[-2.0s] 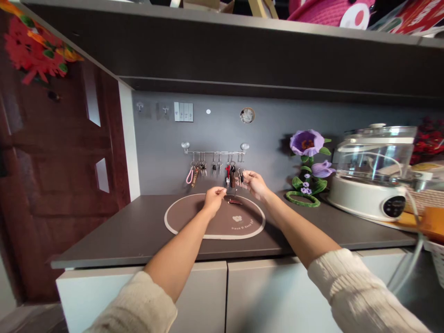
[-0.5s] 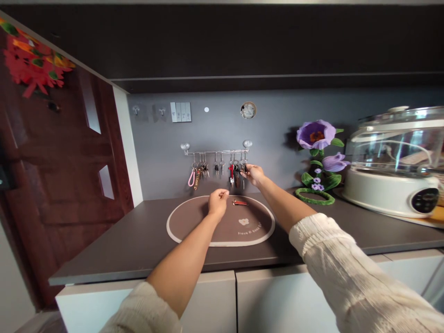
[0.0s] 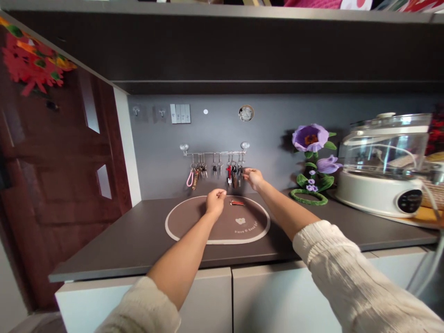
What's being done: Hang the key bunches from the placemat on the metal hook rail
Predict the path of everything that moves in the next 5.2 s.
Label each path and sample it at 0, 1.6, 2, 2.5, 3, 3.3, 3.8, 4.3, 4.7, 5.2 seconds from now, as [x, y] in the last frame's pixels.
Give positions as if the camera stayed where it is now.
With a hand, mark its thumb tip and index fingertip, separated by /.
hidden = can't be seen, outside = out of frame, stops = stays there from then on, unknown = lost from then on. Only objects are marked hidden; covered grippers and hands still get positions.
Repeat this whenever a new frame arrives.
keychain with red tag: [237, 203] [233, 202] [232, 199] [231, 192] [231, 192] [231, 193] [231, 197] [232, 201] [232, 203] [240, 181]
right hand: [245, 172]/[245, 170] [232, 204]/[233, 200] [234, 201]/[232, 198] [230, 193]/[231, 190] [232, 192]/[233, 187] [231, 193]/[232, 189] [230, 193]/[231, 189] [229, 195]/[229, 197] [230, 195]/[231, 197] [242, 175]/[242, 178]

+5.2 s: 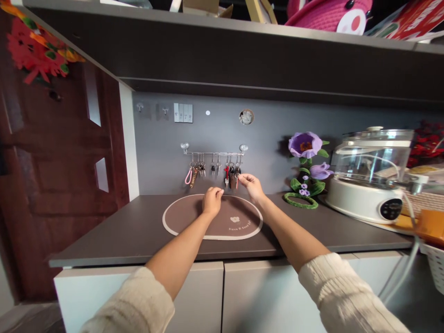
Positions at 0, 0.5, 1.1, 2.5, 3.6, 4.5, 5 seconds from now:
pink loop keychain: [189, 176] [189, 176] [189, 176] [189, 176] hidden [191, 165] [193, 177]
key bunch with brown strap: [194, 175] [194, 175] [194, 175] [194, 175] hidden [195, 161] [199, 150]
keychain with red tag: [237, 181] [242, 171] [246, 172] [209, 216] stops
red and silver key bunch: [227, 173] [227, 173] [227, 173] [227, 173] [225, 168] [232, 156] [230, 161]
black key bunch with dark strap: [232, 173] [232, 173] [232, 173] [232, 173] [230, 169] [236, 157] [234, 164]
dark and silver key bunch: [238, 170] [238, 170] [238, 170] [238, 170] [236, 168] [241, 153] [237, 158]
left hand: [221, 190]/[223, 194] [223, 191]/[224, 195] [222, 191]/[224, 195] [202, 218]/[187, 183] unknown
right hand: [239, 176]/[239, 178] [244, 165]/[244, 163] [244, 169]/[244, 167] [233, 213]/[243, 183] [223, 170]/[243, 165] [231, 159]/[242, 147] [227, 164]/[236, 152]

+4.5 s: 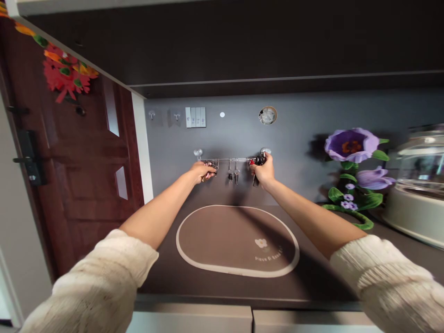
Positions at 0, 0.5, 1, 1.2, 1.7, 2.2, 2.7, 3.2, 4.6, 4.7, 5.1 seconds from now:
pink loop keychain: [206, 175] [209, 189] [212, 205] [205, 223] [205, 223] [205, 223] [205, 223] [205, 223] [205, 223] [205, 223] [208, 221]
key bunch with brown strap: [210, 170] [213, 158] [212, 214] [192, 233] stops
silver key bunch: hidden hidden [215, 220] [205, 242] stops
red and silver key bunch: [253, 163] [250, 170] [251, 210] [252, 232] stops
black key bunch with dark strap: [258, 165] [257, 174] [261, 212] [259, 230] stops
dark and silver key bunch: [263, 159] [258, 165] [257, 204] hidden hidden hidden hidden hidden hidden hidden hidden
black-headed key: [230, 177] [230, 177] [230, 177] [230, 177] [231, 176] [233, 163] [227, 225] hidden hidden hidden hidden
small silver key: [236, 177] [236, 177] [236, 177] [236, 177] [236, 176] [236, 163] hidden hidden hidden hidden hidden
left hand: [217, 172]/[215, 170] [220, 164]/[216, 161] [214, 212]/[215, 204] [214, 206]/[212, 206] [207, 209]/[208, 210] [208, 213]/[209, 214] [206, 210]/[208, 208] [199, 187]/[194, 210] [204, 197]/[201, 201] [205, 202]/[204, 205] [211, 221]/[211, 218]
right hand: [251, 166]/[264, 152] [247, 173]/[256, 158] [253, 216]/[246, 197] [252, 214]/[248, 207] [226, 177]/[233, 176] [232, 163]/[233, 165] [234, 210]/[233, 203] [238, 191]/[247, 218] [222, 192]/[222, 196] [218, 195]/[219, 195] [220, 210]/[218, 209]

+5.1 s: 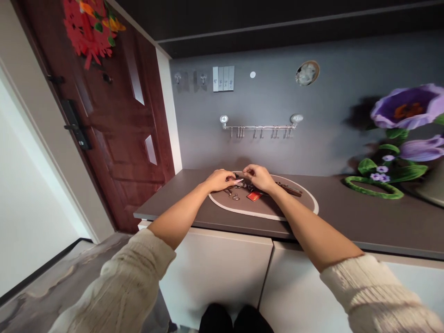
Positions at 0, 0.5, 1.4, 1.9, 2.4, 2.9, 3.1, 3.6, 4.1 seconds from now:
pink loop keychain: [236, 181] [234, 175] [231, 164] [231, 166] [232, 173] [233, 180] [233, 180] [233, 177] [234, 151]
left hand: [238, 182]/[236, 181] [232, 172]/[233, 175] [229, 159]/[231, 163] [229, 160]/[227, 169] [236, 165]/[234, 163] [235, 164]/[236, 167] [236, 166]/[236, 169] [235, 164]/[235, 167] [219, 159]/[222, 163]
right hand: [245, 174]/[243, 174] [245, 174]/[242, 173] [238, 171]/[238, 169] [242, 163]/[240, 166] [243, 162]/[241, 164] [241, 162]/[239, 165] [241, 162]/[240, 163] [241, 163]/[240, 165] [242, 138]/[242, 141]

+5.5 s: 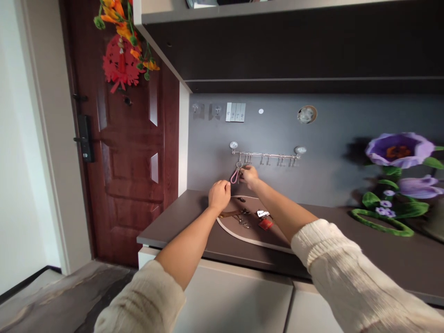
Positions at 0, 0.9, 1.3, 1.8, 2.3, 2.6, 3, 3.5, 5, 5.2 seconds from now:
key bunch with brown strap: [231, 214] [231, 214] [242, 213] [241, 208] [238, 204] [239, 205] [240, 203] [244, 201] [242, 201] [244, 196]
left hand: [228, 183]/[230, 188] [242, 208]/[239, 208] [243, 215]/[241, 212] [241, 204]/[240, 206] [237, 196]/[236, 201] [240, 195]/[237, 203] [241, 194]/[238, 201] [242, 195]/[241, 200] [245, 191]/[244, 193] [238, 185]/[238, 190]
right hand: [241, 169]/[243, 167] [254, 200]/[250, 199] [252, 202]/[248, 201] [250, 201]/[246, 200] [246, 201]/[244, 199] [242, 204]/[242, 201] [245, 201]/[244, 201] [251, 192]/[248, 195] [251, 191]/[250, 195] [252, 184]/[252, 188]

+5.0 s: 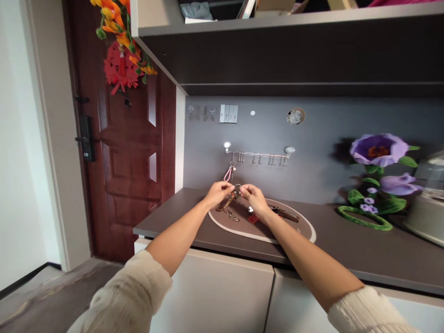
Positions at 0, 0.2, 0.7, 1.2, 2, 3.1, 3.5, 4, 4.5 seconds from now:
key bunch with brown strap: [232, 196] [233, 191] [233, 172] [232, 168] [234, 172] stops
small black-headed key bunch: hidden hidden [233, 196] [233, 196] [233, 196] [233, 196] [235, 197] [237, 192] [242, 186]
left hand: [235, 187]/[234, 189] [229, 181]/[229, 186] [223, 180]/[225, 187] [223, 180]/[225, 186] [223, 181]/[224, 188] [230, 196]/[233, 195] [231, 197]/[233, 198] [233, 189]/[235, 192] [241, 183]/[242, 186]
right hand: [240, 187]/[240, 191] [242, 180]/[242, 184] [240, 164]/[239, 165] [239, 161]/[239, 161] [241, 168]/[239, 167] [248, 201]/[245, 202] [245, 203]/[242, 204] [243, 197]/[241, 196] [241, 188]/[242, 187]

